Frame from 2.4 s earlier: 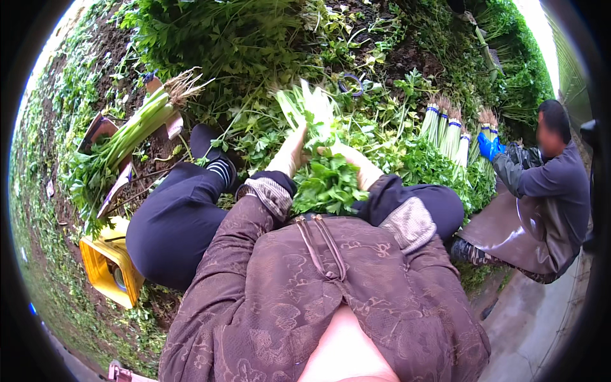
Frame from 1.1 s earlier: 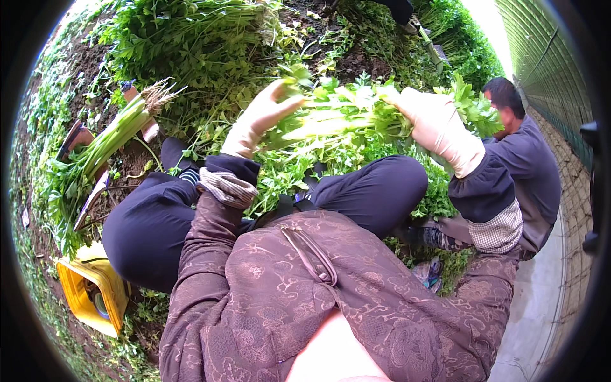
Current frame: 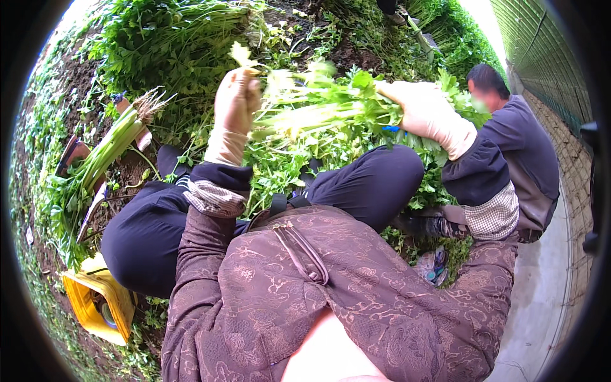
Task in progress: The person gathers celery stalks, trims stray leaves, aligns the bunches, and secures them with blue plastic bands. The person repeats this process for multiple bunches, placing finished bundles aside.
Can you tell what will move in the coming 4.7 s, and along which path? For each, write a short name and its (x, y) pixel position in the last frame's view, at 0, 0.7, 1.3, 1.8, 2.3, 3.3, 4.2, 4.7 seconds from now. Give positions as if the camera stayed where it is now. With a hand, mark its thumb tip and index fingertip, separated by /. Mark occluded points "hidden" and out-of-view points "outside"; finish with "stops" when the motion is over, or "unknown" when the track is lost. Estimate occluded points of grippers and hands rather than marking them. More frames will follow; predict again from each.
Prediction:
celery bunch: (344, 110) (336, 103) (345, 88) (334, 83) (297, 84) (301, 130) (298, 134) (300, 135)
left hand: (243, 73)/(250, 79) (254, 76)/(257, 74) (249, 76)/(237, 54) (182, 78)/(196, 79) (163, 40)/(160, 47) (277, 125)/(267, 125) (240, 94)/(235, 92) (264, 100)/(262, 101)
right hand: (391, 108)/(374, 85) (409, 99)/(388, 77) (400, 107)/(391, 74) (403, 111)/(385, 85) (349, 109)/(334, 95) (320, 148)/(309, 150) (321, 156)/(311, 155) (320, 155)/(308, 154)

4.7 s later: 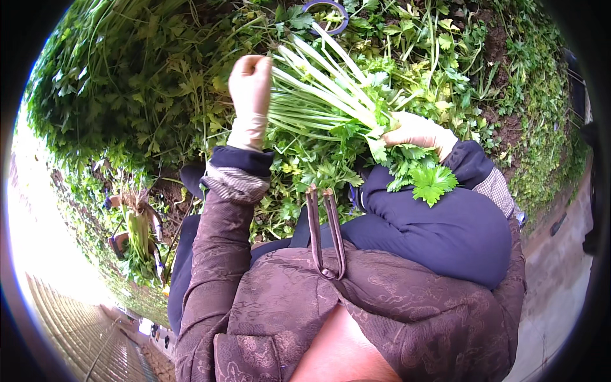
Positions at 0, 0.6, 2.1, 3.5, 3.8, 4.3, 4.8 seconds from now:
celery bunch: (348, 103) (344, 100) (355, 94) (352, 98) (350, 99) (360, 84) (361, 86)
left hand: (270, 59)/(268, 61) (257, 51)/(258, 52) (328, 104)/(296, 87) (191, 69)/(195, 70) (285, 63)/(267, 63) (206, 53)/(181, 48) (265, 40)/(271, 42)
right hand: (381, 145)/(365, 130) (379, 144)/(365, 128) (383, 131)/(368, 119) (380, 134)/(365, 114) (377, 135)/(365, 113) (389, 115)/(372, 102) (393, 122)/(374, 109)

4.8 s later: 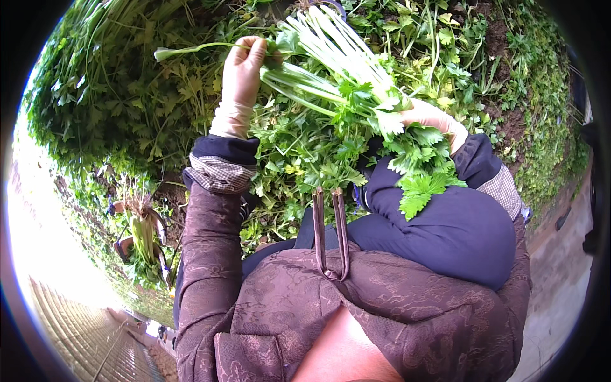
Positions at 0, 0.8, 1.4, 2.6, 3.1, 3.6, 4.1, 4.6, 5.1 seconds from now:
celery bunch: (361, 84) (365, 81) (364, 73) (250, 343) (325, 365) (226, 354) outside (263, 371) (264, 363)
left hand: (262, 41)/(268, 43) (305, 68)/(294, 70) (189, 57)/(194, 58) (116, 326)/(86, 293) (75, 234)/(69, 218) outside/(139, 362) outside outside/(184, 371) outside/(224, 355)
right hand: (395, 120)/(375, 107) (397, 115)/(378, 107) (394, 109)/(376, 99) (312, 348)/(290, 300) (348, 367)/(332, 329) (251, 357)/(205, 311) outside unknown

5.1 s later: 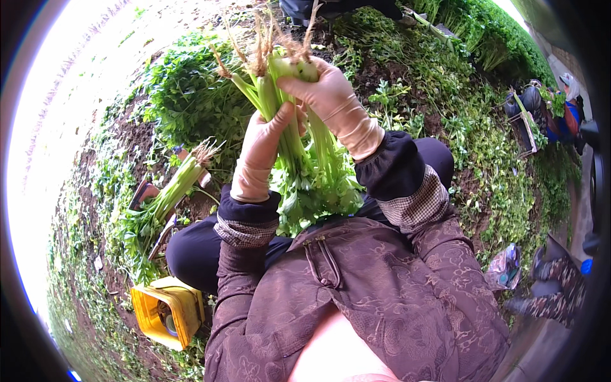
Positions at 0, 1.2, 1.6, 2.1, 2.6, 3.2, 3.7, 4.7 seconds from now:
celery bunch: (301, 143) (300, 143) (314, 144) (311, 142) (316, 144) (322, 141) (325, 144) (301, 145)
left hand: (285, 102)/(297, 109) (270, 111)/(276, 115) (316, 117)/(321, 124) (296, 107)/(315, 117) (307, 115)/(317, 112) (298, 110)/(308, 114) (278, 99)/(291, 103) (188, 171)/(181, 164)
right hand: (278, 82)/(280, 69) (336, 59)/(332, 65) (322, 70)/(300, 79) (313, 82)/(309, 78) (308, 93)/(297, 84) (308, 87)/(302, 82) (318, 92)/(309, 88) (296, 111)/(288, 107)

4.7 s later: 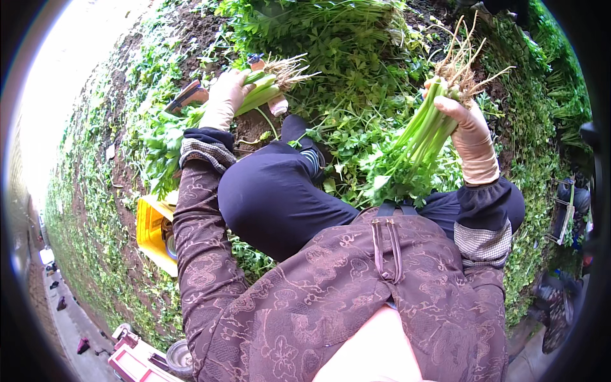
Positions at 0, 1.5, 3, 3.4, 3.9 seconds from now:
celery bunch: (425, 136) (462, 124) (345, 86) (419, 137) (453, 97)
left hand: (253, 86)/(248, 74) (408, 159)/(411, 141) (377, 80)/(372, 78) (428, 162)/(430, 153) (393, 126)/(349, 72)
right hand: (442, 100)/(427, 83) (488, 76)/(470, 65) (514, 81)/(503, 77) (465, 106)/(430, 62) (472, 36)/(468, 15)

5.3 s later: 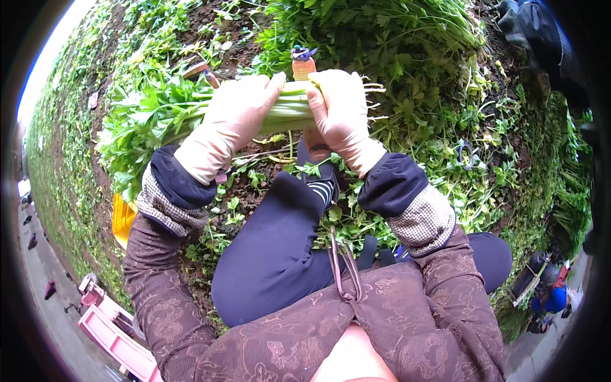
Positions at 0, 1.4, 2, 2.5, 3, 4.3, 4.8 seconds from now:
celery bunch: (258, 105) (240, 124) (232, 121) (228, 118) (268, 106) (274, 112) (275, 114)
left hand: (256, 106)/(277, 75) (227, 137)/(219, 119) (298, 127)/(297, 77) (301, 127)/(297, 86) (318, 129)/(308, 81) (314, 113)/(310, 81) (312, 120)/(316, 81)
right hand: (309, 95)/(313, 82) (304, 128)/(302, 97) (298, 128)/(298, 91) (315, 128)/(326, 83) (360, 100)/(329, 83) (333, 78)/(339, 76) (461, 136)/(457, 142)

